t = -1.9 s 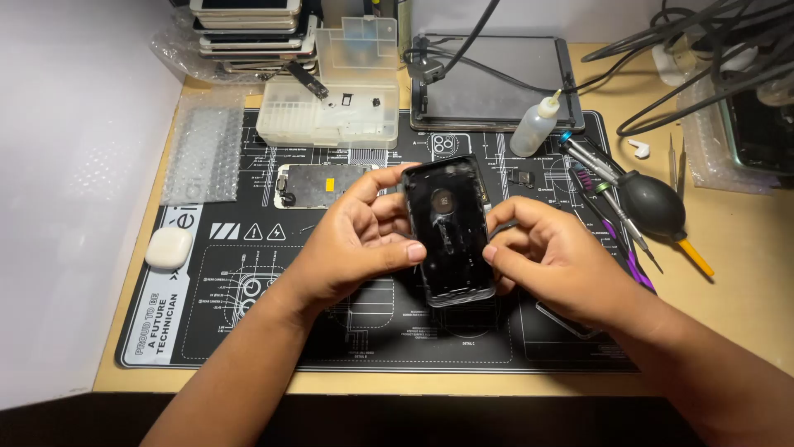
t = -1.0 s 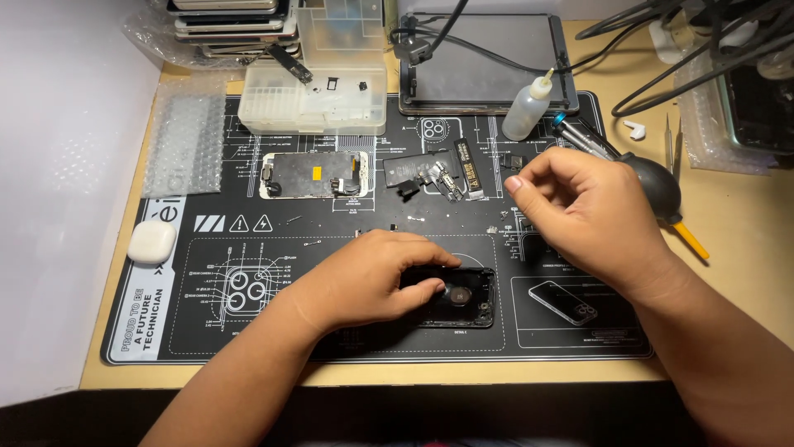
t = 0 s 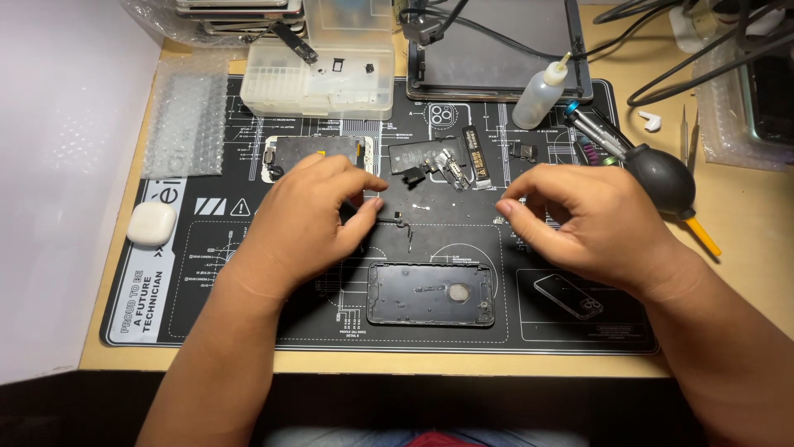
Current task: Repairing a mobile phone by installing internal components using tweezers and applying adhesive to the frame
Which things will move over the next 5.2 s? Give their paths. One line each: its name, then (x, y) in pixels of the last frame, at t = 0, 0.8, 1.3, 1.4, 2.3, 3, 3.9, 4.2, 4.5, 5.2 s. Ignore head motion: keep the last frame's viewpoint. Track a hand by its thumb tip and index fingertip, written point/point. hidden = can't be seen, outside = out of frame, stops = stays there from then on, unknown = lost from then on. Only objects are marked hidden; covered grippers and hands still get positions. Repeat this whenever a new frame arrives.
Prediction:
thin black flex cable: (395, 222) (395, 223) (424, 228) (432, 233) (435, 274) (469, 285) (479, 287) (469, 267) stops
left hand: (374, 204)/(379, 190) (377, 230)/(372, 223) (400, 235)/(402, 231) (409, 241)/(411, 236) (421, 269)/(437, 259) (453, 284)/(465, 277) (467, 283)/(490, 275) (447, 276)/(443, 257) (441, 270)/(432, 259) (436, 270)/(428, 262)
right hand: (505, 208)/(510, 210) (493, 227)/(495, 223) (477, 247)/(472, 217) (471, 263)/(460, 222) (465, 276)/(461, 241) (496, 271)/(507, 262) (494, 279)/(501, 270) (503, 276)/(487, 260) (499, 275)/(484, 261) (494, 275)/(494, 268)

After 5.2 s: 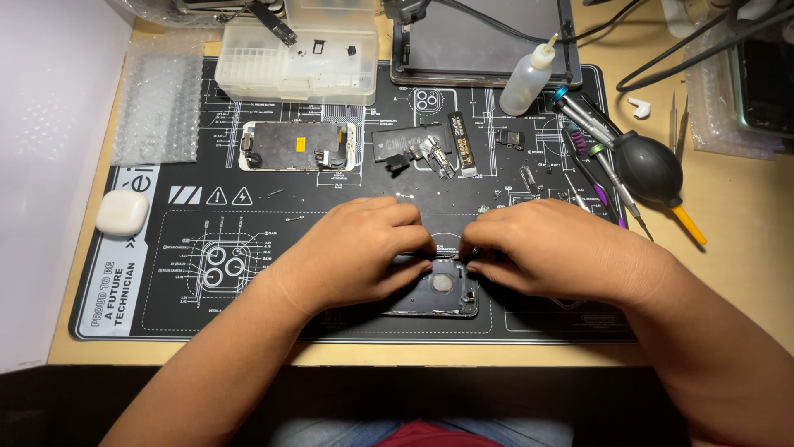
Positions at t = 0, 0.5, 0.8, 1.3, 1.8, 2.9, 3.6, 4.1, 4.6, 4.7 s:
black phone back housing: (422, 288) (420, 288) (419, 289) (419, 289) (423, 294) (432, 292) stops
purple and black toothbrush: (597, 183) (597, 183) (597, 183) (597, 183) (597, 183) (597, 183) (597, 183) (583, 148) (599, 159) (587, 172)
left hand: (421, 261)/(413, 252) (418, 262)/(410, 252) (418, 260)/(412, 253) (419, 263)/(418, 254) (435, 261)/(432, 264) (455, 259)/(432, 251) (431, 247)/(424, 266) (434, 248)/(424, 262) (452, 263)/(423, 258) (452, 261)/(424, 256)
right hand: (481, 266)/(481, 259) (486, 261)/(476, 259) (481, 260)/(473, 255) (473, 259)/(472, 256) (475, 256)/(471, 254) (582, 175)/(613, 197) (583, 191)/(608, 205) (595, 186)/(621, 200) (610, 185)/(621, 189) (594, 186)/(616, 194)

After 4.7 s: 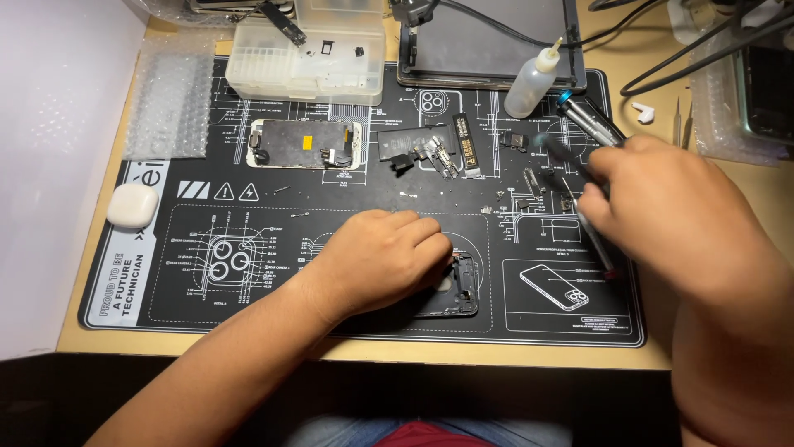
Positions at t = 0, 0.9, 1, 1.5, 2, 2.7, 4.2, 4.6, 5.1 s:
purple and black toothbrush: (586, 173) (513, 261) (515, 261) (502, 259) (514, 259) (505, 257) (514, 256) (503, 258) (515, 264)
left hand: (452, 259)/(424, 254) (440, 247)/(420, 258) (437, 249)/(420, 258) (442, 252)/(421, 260) stops
right hand: (594, 188)/(616, 197) (522, 278)/(540, 277) (524, 277)/(544, 276) (507, 273)/(531, 272) (519, 274)/(541, 276) (511, 271)/(531, 269) (521, 270)/(540, 270) (508, 271)/(528, 268) (522, 276)/(540, 277)

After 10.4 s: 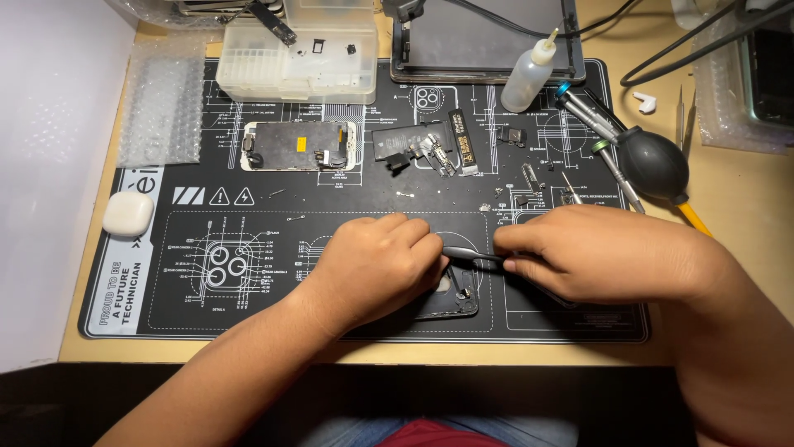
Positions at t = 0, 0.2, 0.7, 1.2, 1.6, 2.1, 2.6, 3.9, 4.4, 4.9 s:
black phone back housing: (434, 297) (434, 297) (435, 297) (434, 296) (433, 295) (432, 297) (428, 298) (416, 301) stops
purple and black toothbrush: (501, 260) (509, 256) (507, 257) (538, 199) (601, 179) (588, 189) stops
left hand: (446, 254)/(415, 259) (445, 252)/(416, 259) (445, 253)/(417, 258) (443, 251)/(412, 261) (445, 252)/(412, 262) (440, 260)/(409, 260) (435, 263)/(403, 263) (416, 280)/(419, 276) (426, 284)/(419, 270) (422, 283)/(418, 274)
right hand: (509, 272)/(528, 271) (516, 267)/(537, 268) (514, 270)/(536, 267) (546, 230)/(573, 233) (601, 187)/(616, 197) (580, 184)/(595, 189) (577, 175)/(605, 196) (602, 168)/(623, 189) (636, 101)/(646, 99) (623, 120)/(627, 125)

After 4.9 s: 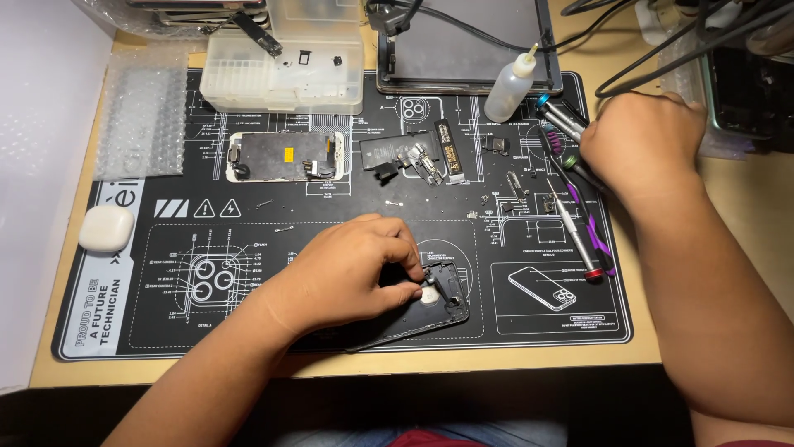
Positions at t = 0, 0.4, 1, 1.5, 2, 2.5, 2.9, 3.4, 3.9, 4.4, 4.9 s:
thin black flex cable: (433, 282) (432, 280) (434, 282) (434, 272) (433, 272) (432, 272) (431, 276) (430, 274) (423, 264) (427, 264) (434, 271)
black tweezers: (582, 115) (581, 112) (580, 108) (551, 152) (473, 198) (453, 215) (456, 216) (455, 218) (457, 214) (458, 213) (470, 201)
left hand: (417, 292)/(413, 283) (416, 282)/(409, 277) (415, 286)/(415, 282) (416, 274)/(413, 260) (414, 274)/(406, 267) (414, 282)/(407, 269) (421, 290)/(408, 268) (419, 279)/(409, 269) (394, 270)/(405, 258) (419, 262)/(410, 256) (423, 272)/(418, 266)
right hand: (602, 129)/(606, 134) (616, 146)/(602, 145) (588, 118)/(590, 109) (551, 147)/(547, 141) (463, 224)/(471, 196) (447, 242)/(449, 216) (449, 242)/(451, 220) (451, 240)/(451, 222) (453, 237)/(451, 217) (452, 237)/(454, 214) (462, 225)/(470, 197)

